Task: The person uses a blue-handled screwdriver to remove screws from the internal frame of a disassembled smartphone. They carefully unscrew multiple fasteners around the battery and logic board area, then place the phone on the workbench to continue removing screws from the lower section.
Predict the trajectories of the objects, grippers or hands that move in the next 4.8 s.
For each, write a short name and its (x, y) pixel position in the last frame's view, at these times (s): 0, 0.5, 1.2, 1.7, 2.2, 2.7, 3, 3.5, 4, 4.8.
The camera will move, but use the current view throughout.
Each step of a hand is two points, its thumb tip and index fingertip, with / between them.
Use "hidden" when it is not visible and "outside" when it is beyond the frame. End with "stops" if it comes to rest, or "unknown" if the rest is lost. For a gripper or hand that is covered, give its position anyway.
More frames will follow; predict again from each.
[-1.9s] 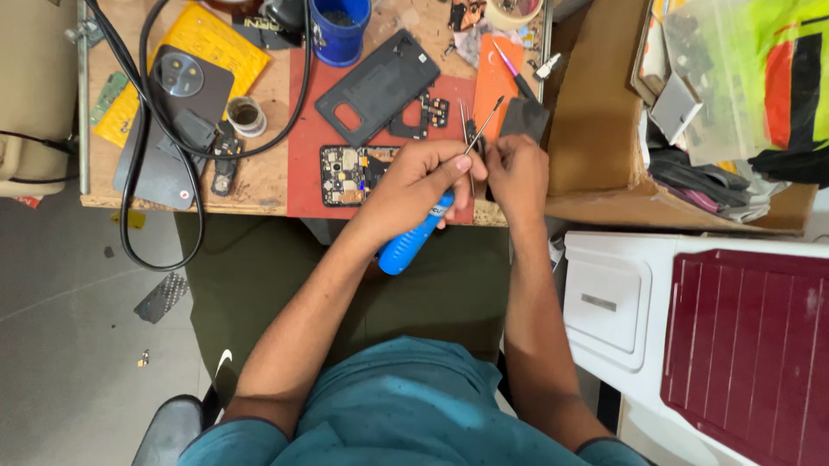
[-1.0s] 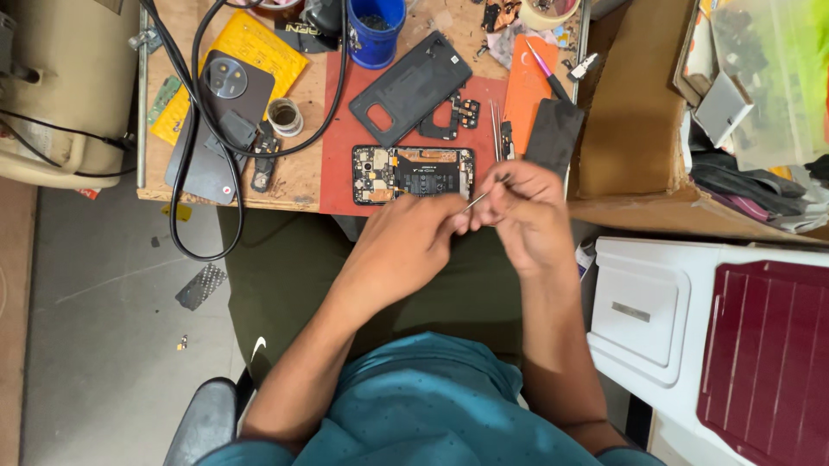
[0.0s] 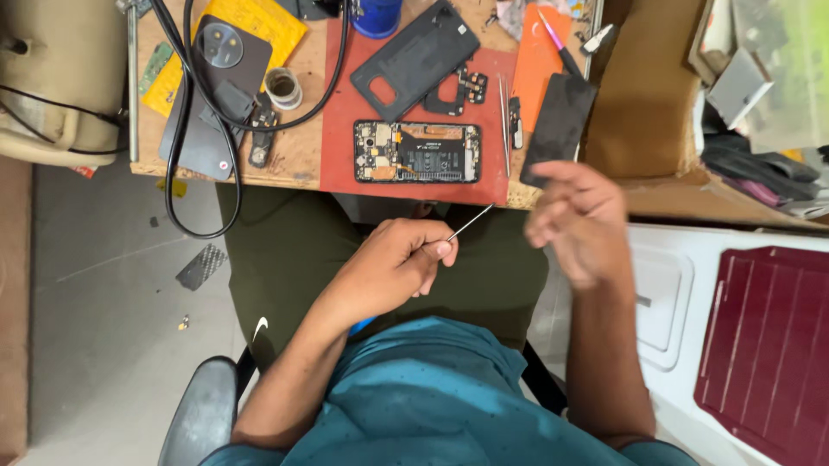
blue-handled screwdriver: (389, 300) (398, 302) (423, 288) (412, 299) (425, 301) (421, 299) (422, 303) (424, 312) (422, 306) (421, 315)
left hand: (445, 245)/(443, 264) (458, 249)/(454, 273) (456, 218)/(456, 231) (460, 230)/(460, 243) (475, 226)/(474, 240) (461, 224)/(460, 240) (462, 235)/(463, 249) (476, 245)/(470, 257) (470, 237)/(466, 251) (480, 249)/(471, 264)
right hand: (553, 210)/(540, 178) (514, 200)/(504, 183) (489, 195)/(486, 174) (506, 186)/(494, 190) (513, 180)/(510, 182) (502, 207)/(489, 196) (500, 208)/(491, 206) (543, 185)/(542, 179) (513, 204)/(509, 188) (550, 183)/(555, 183)

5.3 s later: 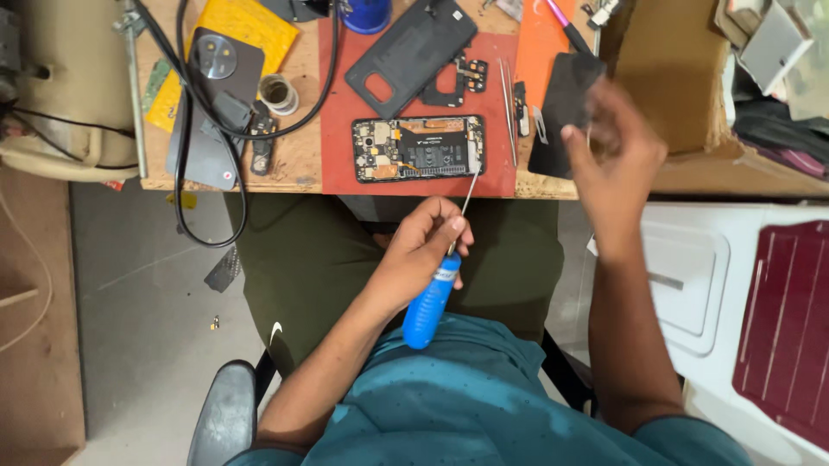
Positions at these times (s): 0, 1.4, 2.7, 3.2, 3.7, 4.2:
blue-handled screwdriver: (435, 293) (487, 219) (564, 150) (477, 281) (476, 283) (465, 286)
opened smartphone with exposed battery: (417, 149) (432, 148) (447, 201) (356, 36) (405, 77) (345, 90)
left hand: (461, 217)/(463, 227) (429, 183)/(376, 128) (428, 242)/(477, 210) (250, 42)/(378, 58) (259, 72)/(439, 41) (209, 101)/(375, 92)
right hand: (562, 131)/(579, 105) (476, 187)/(473, 169) (531, 111)/(550, 77) (459, 285)/(459, 235) (460, 287)/(463, 234) (450, 290)/(454, 244)

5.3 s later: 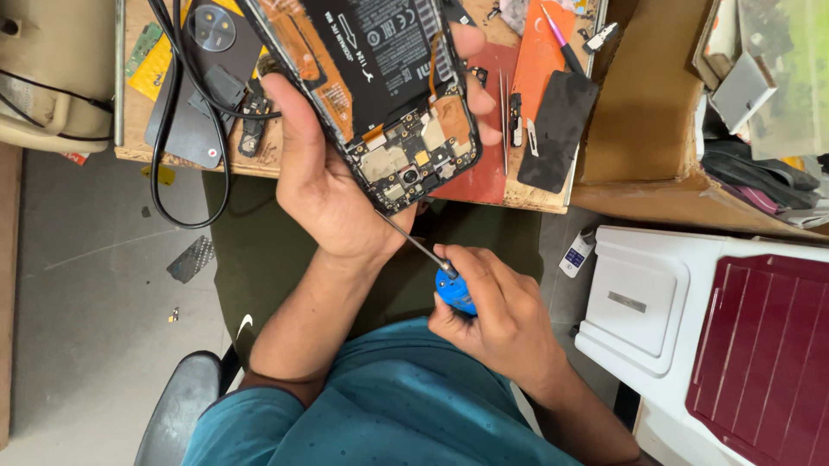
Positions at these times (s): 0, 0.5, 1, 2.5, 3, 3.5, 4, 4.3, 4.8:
blue-handled screwdriver: (453, 289) (450, 294) (452, 296) (457, 303) (486, 303) (488, 280) (475, 287) (464, 294) (464, 297)
opened smartphone with exposed battery: (369, 71) (324, 71) (327, 68) (303, 67) (377, 89) (461, 126) (455, 127) (434, 126) (418, 122)
left hand: (258, 83)/(418, 53) (225, 123)/(367, 44) (227, 132)/(369, 49) (223, 157)/(367, 55) (296, 124)/(402, 32) (341, 118)/(496, 95) (324, 141)/(466, 82) (281, 160)/(468, 98) (264, 158)/(455, 106)
right hand: (439, 290)/(450, 247) (435, 297)/(447, 251) (435, 303)/(446, 256) (439, 311)/(445, 261) (466, 313)/(474, 260) (462, 294)/(519, 270) (447, 301)/(501, 279) (434, 308)/(491, 291) (434, 310)/(484, 292)

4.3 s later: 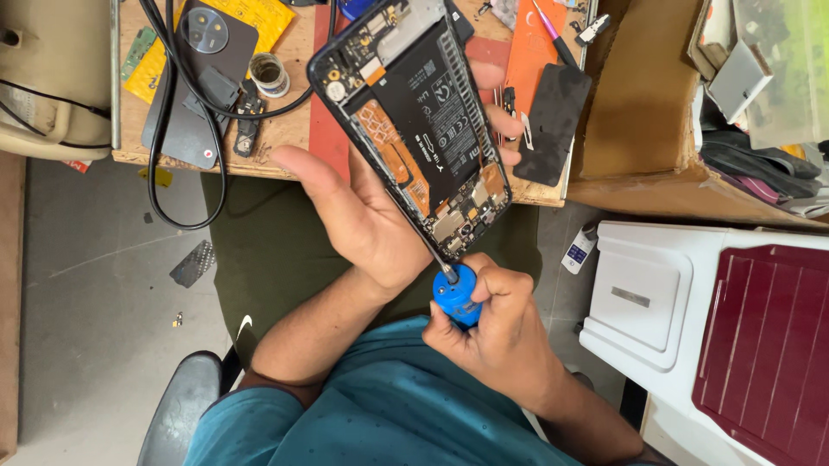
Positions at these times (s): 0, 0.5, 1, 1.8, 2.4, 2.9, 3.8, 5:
opened smartphone with exposed battery: (417, 123) (400, 120) (404, 120) (399, 119) (398, 124) (402, 129) (368, 132) (374, 117)
left hand: (267, 160)/(450, 95) (249, 159)/(437, 102) (250, 149)/(435, 94) (255, 167)/(437, 89) (244, 174)/(422, 81) (239, 171)/(438, 110) (207, 126)/(390, 27) (242, 110)/(382, 36)
right hand: (428, 305)/(483, 287) (428, 308)/(476, 288) (433, 309)/(482, 287) (436, 312)/(477, 289) (443, 327)/(483, 295) (448, 329)/(480, 291) (445, 325)/(482, 287) (436, 309)/(472, 277)

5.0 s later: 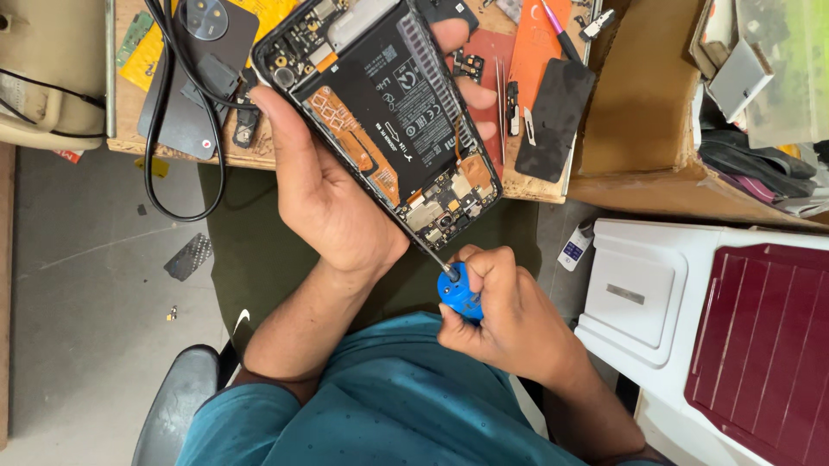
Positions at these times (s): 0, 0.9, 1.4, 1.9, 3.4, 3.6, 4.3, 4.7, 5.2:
blue-handled screwdriver: (460, 289) (513, 276) stops
opened smartphone with exposed battery: (386, 114) (437, 132) (441, 133) (447, 137) (450, 141) (446, 140) (443, 145) (454, 148) (460, 155)
left hand: (251, 104)/(396, 31) (491, 154)/(487, 64) (508, 169)/(487, 90) (518, 162)/(489, 64) (522, 172)/(494, 80) (520, 176)/(493, 100) (516, 174)/(489, 107) (521, 179)/(499, 109) (529, 183)/(506, 115)
right hand: (440, 308)/(477, 277) (487, 290)/(545, 265) (484, 291)/(542, 269) (483, 292)/(542, 273) (484, 293)/(540, 276) (483, 295)/(538, 278) (480, 290)/(531, 275) (480, 291)/(530, 274) (486, 290)/(536, 276)

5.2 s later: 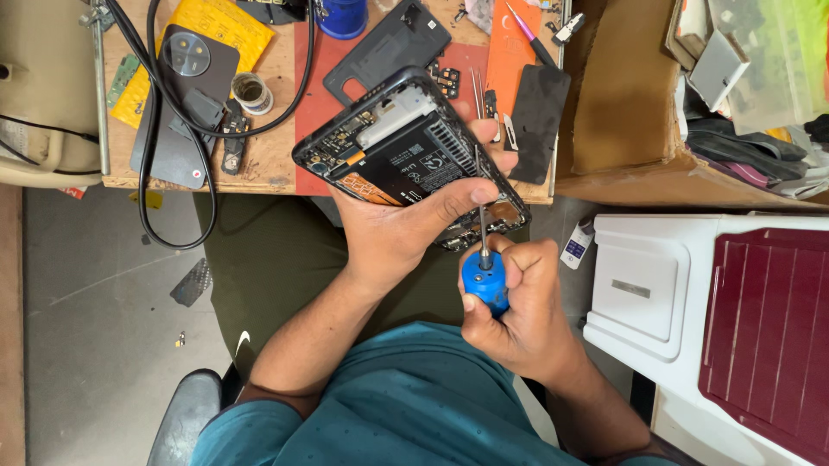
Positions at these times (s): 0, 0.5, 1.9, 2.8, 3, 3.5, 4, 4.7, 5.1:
blue-handled screwdriver: (484, 280) (486, 279) (495, 287) (501, 294) (507, 286) (507, 280) stops
left hand: (484, 185)/(455, 120) (484, 182)/(459, 126) (480, 181)/(457, 118) (477, 189)/(455, 112) (473, 189)/(463, 133) (471, 196)/(468, 145) (471, 196)/(469, 136) stops
right hand: (463, 293)/(509, 275) (466, 296)/(508, 275) (476, 303)/(519, 275) (486, 308)/(525, 272) (489, 298)/(529, 266) (486, 299)/(532, 267) stops

